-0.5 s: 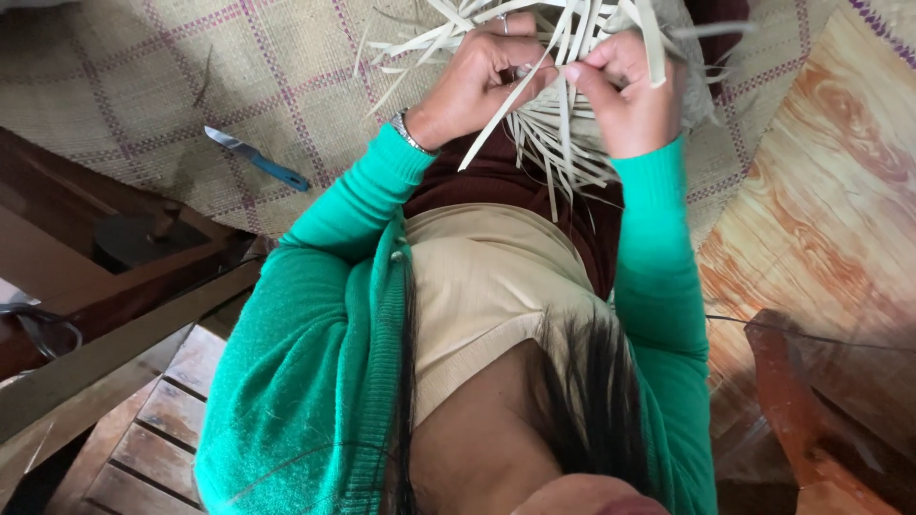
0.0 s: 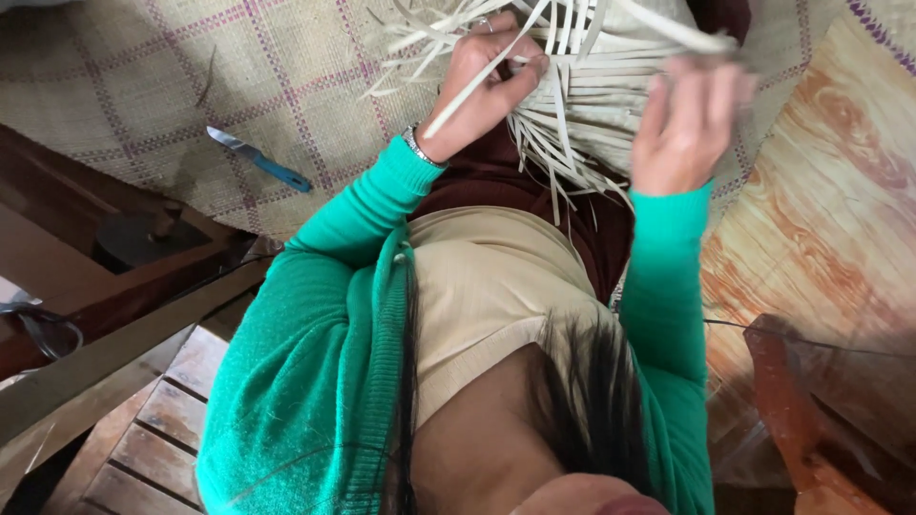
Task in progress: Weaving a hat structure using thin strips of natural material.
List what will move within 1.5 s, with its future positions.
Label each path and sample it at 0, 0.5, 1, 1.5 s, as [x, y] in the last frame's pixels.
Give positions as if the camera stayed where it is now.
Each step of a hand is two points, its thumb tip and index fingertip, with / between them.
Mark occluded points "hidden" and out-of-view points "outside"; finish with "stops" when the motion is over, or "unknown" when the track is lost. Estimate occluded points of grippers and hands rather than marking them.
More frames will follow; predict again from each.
left hand: [540, 66]/[539, 66] [539, 73]/[535, 65] [536, 82]/[545, 62] [550, 91]/[547, 81]
right hand: [652, 80]/[655, 61] [565, 83]/[560, 70] [561, 79]/[557, 75] [565, 75]/[569, 64]

